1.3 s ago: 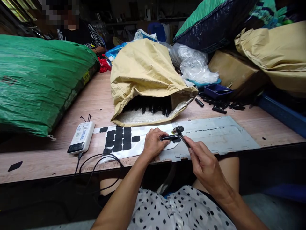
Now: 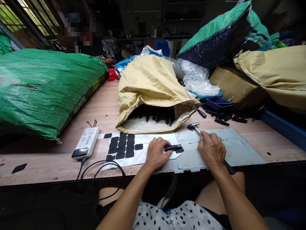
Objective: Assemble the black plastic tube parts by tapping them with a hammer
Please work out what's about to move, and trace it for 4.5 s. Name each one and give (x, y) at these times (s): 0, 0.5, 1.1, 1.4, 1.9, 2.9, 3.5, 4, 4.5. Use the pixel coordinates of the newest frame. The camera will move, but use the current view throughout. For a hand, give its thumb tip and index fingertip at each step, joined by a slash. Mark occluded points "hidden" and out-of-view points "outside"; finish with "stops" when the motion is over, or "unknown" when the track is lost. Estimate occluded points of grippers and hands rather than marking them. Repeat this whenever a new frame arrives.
small metal hammer with black handle: (208, 143) (207, 143) (207, 142) (206, 142) (207, 143) (211, 149) (196, 161) (210, 147) (210, 141)
black plastic tube: (172, 148) (183, 181) hidden hidden hidden hidden hidden hidden hidden
left hand: (170, 151)/(171, 147) (177, 170)/(174, 183) (166, 182)/(160, 195) (192, 202)/(190, 203) (157, 115)/(155, 115) (171, 150)/(170, 147) stops
right hand: (202, 138)/(201, 132) (202, 137)/(202, 132) (202, 138)/(201, 132) (202, 138)/(201, 132) (202, 137)/(201, 132) (206, 143)/(202, 139) (192, 158)/(185, 145) (206, 143)/(203, 136) (203, 132)/(203, 128)

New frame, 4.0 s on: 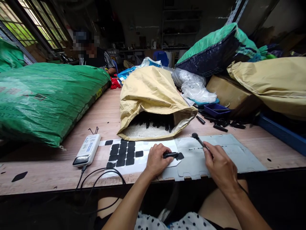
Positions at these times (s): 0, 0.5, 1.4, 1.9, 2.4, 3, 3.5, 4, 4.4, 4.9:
small metal hammer with black handle: (210, 154) (211, 148) (209, 147) (210, 148) (210, 148) (211, 147) (207, 150) (197, 169) (191, 171) (213, 154)
left hand: (172, 158)/(171, 155) (172, 159)/(171, 155) (179, 215)/(178, 211) (170, 124)/(169, 127) (168, 129)/(165, 128) (170, 155)/(171, 152) (172, 155)/(171, 151) (172, 155)/(173, 152) (172, 154)/(173, 153) (171, 156)/(171, 152)
right hand: (206, 150)/(203, 143) (203, 139)/(203, 135) (203, 139)/(203, 135) (203, 139)/(203, 135) (203, 139)/(203, 135) (203, 139)/(203, 135) (204, 144)/(201, 139) (194, 165)/(187, 153) (187, 166)/(180, 154) (205, 144)/(203, 139)

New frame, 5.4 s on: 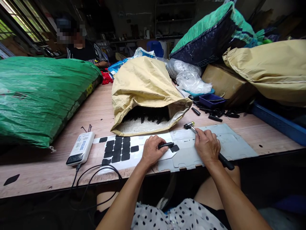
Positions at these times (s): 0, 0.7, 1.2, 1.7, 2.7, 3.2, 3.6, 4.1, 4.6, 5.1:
black plastic tube: (166, 145) (166, 144) (174, 198) hidden hidden hidden hidden hidden hidden hidden
black plastic tube: hidden hidden hidden hidden (148, 128) (166, 145) stops
left hand: (167, 147)/(166, 145) (166, 145)/(166, 145) (173, 204)/(175, 199) (175, 196)/(174, 190) (149, 130)/(149, 129) (167, 148)/(166, 144) stops

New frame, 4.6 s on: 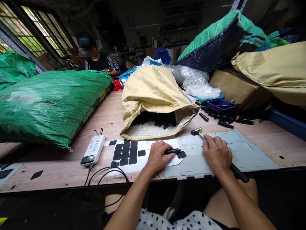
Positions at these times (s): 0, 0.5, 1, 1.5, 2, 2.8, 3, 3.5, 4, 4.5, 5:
small metal hammer with black handle: (216, 152) (216, 152) (216, 152) (216, 152) (205, 160) (192, 166) (206, 156) (215, 148) stops
black plastic tube: (173, 151) (173, 152) (172, 152) (172, 152) (173, 152) (171, 151) (173, 152) (173, 151) (172, 150) (180, 176) hidden
left hand: (174, 155)/(173, 150) (174, 155)/(173, 150) (174, 155)/(172, 150) (175, 156)/(173, 151) (174, 154)/(174, 151) (174, 154)/(173, 151) (174, 155)/(173, 151) (174, 155)/(173, 151) (173, 150)/(171, 153) (181, 182)/(181, 178) (174, 200)/(173, 198)
right hand: (206, 141)/(206, 136) (206, 141)/(206, 136) (206, 141)/(206, 136) (205, 142)/(205, 136) (198, 155)/(193, 148) (187, 162)/(180, 152) (200, 152)/(196, 144) (206, 138)/(205, 133) stops

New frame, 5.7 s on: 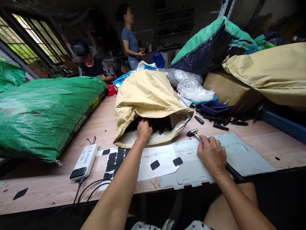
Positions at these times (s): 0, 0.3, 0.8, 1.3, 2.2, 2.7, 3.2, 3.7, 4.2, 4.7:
black plastic tube: hidden (149, 126) (159, 150) (160, 156) (163, 171) (169, 179) (170, 176) (165, 159) (169, 156) (172, 156)
left hand: (151, 125)/(150, 122) (150, 130)/(151, 131) (159, 152)/(163, 150) (163, 158)/(164, 156) (166, 174)/(161, 168) (169, 179)/(172, 180) (172, 176)/(173, 186) (168, 161)/(171, 160) (170, 158)/(173, 155) (173, 161)/(176, 156)
right hand: (202, 143)/(201, 136) (202, 143)/(201, 137) (202, 143)/(201, 137) (202, 143)/(201, 137) (171, 177)/(169, 175) (173, 183)/(174, 184) (174, 175)/(178, 183) (195, 133)/(192, 130) (196, 113)/(195, 112) (175, 160)/(169, 155)

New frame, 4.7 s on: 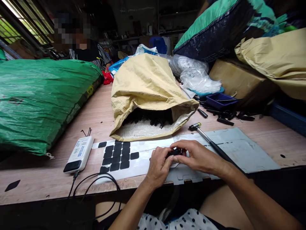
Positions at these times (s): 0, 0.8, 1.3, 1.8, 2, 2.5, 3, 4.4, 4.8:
small metal hammer with black handle: (215, 148) (215, 148) (216, 149) (215, 148) (215, 148) (215, 148) (221, 147) (222, 153) (214, 146)
black plastic tube: (174, 152) (210, 113) stops
black plastic tube: hidden hidden hidden hidden (125, 123) (171, 150) (171, 152) stops
left hand: (174, 156)/(177, 152) (176, 160)/(177, 155) (142, 126)/(141, 120) unknown
right hand: (176, 156)/(171, 150) (211, 115)/(213, 113) (205, 140)/(207, 137) (205, 139)/(207, 138) (205, 140)/(207, 138) (206, 140)/(207, 138) (216, 140)/(212, 139) (212, 145)/(210, 138) (206, 136)/(206, 130)

